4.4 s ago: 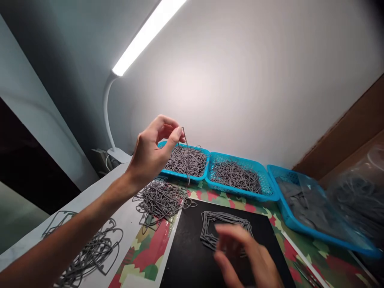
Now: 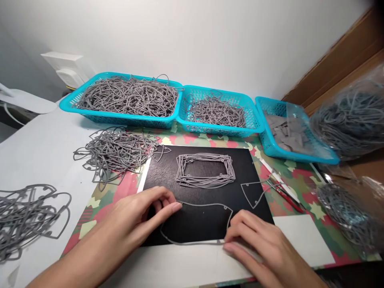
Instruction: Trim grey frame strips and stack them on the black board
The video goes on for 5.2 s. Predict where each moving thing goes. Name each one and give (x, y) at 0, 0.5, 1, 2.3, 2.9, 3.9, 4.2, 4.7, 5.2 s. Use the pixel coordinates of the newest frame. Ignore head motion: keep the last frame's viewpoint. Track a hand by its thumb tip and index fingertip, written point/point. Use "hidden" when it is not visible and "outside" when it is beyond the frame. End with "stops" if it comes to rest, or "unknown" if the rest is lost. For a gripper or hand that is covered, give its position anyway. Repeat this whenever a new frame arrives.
grey rectangular frame strip: (197, 223) (200, 220) (201, 206) hidden hidden hidden hidden hidden hidden
grey rectangular frame strip: (259, 190) (259, 190) (259, 190) (231, 222) (214, 207) hidden hidden hidden hidden
left hand: (179, 204)/(173, 213) (173, 199)/(165, 216) (170, 194)/(172, 198) (212, 213)/(200, 216) unknown
right hand: (225, 237)/(226, 247) (235, 212)/(235, 222) (232, 197)/(231, 200) (234, 228)/(227, 228) (246, 190)/(243, 195) (212, 188)/(216, 181) (213, 179)/(212, 167) (234, 173)/(232, 164) (231, 179)/(228, 168)

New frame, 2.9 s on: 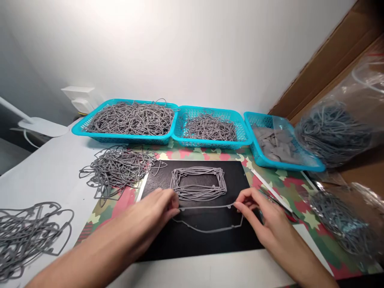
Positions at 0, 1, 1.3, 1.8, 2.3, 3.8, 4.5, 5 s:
grey rectangular frame strip: hidden hidden hidden hidden hidden (147, 172) (193, 228) (197, 225)
right hand: (238, 200)/(236, 205) (207, 200)/(210, 193) (206, 191)/(206, 179) (226, 183)/(224, 175) (223, 189)/(220, 179) (216, 194)/(210, 183) (216, 258)/(216, 258) (212, 211)/(214, 216)

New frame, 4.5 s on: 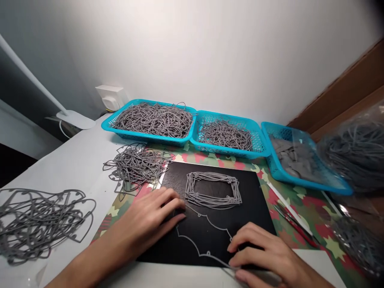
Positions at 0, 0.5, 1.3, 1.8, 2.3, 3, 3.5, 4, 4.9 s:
grey rectangular frame strip: (207, 236) (210, 233) (207, 247) (209, 206) (213, 184) hidden hidden hidden hidden
grey rectangular frame strip: hidden (161, 200) (161, 200) (161, 200) (161, 200) (158, 203) (181, 217) (212, 237) (216, 233)
left hand: (178, 213)/(183, 213) (184, 248)/(185, 248) (173, 245)/(164, 251) (186, 185)/(185, 188) (196, 169)/(192, 174) (161, 206)/(157, 210) unknown
right hand: (232, 273)/(231, 273) (227, 220)/(227, 226) (234, 218)/(230, 229) (234, 196)/(234, 203) (234, 176)/(234, 183) (243, 177)/(242, 181) unknown

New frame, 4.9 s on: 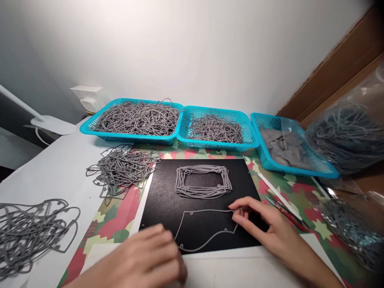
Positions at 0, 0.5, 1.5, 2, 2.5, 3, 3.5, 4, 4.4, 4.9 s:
left hand: (179, 274)/outside (182, 209)/(174, 216) (196, 189)/(195, 184) (195, 198)/(193, 188) (190, 186)/(191, 185) (185, 176)/(183, 181) (195, 190)/(192, 189) (188, 202)/(194, 188) (137, 159)/(141, 153) (114, 140)/(121, 144)
right hand: (232, 213)/(228, 211) (230, 202)/(226, 203) (211, 184)/(210, 180) (208, 194)/(204, 191) (210, 194)/(203, 194) (205, 189)/(203, 192) (205, 185)/(203, 191) (215, 186)/(206, 188) (222, 183)/(216, 184) (221, 188)/(215, 188)

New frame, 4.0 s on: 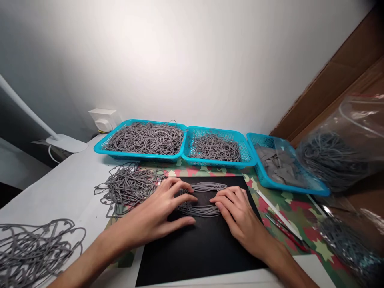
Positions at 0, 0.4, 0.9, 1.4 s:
grey rectangular frame strip: hidden hidden (125, 175) (121, 159)
left hand: (194, 221)/(199, 207) (148, 177)/(150, 171) (131, 160)/(134, 163) (117, 121)/(118, 130)
right hand: (220, 205)/(211, 207) (226, 202)/(221, 203) (225, 206)/(220, 207) (225, 208)/(219, 210)

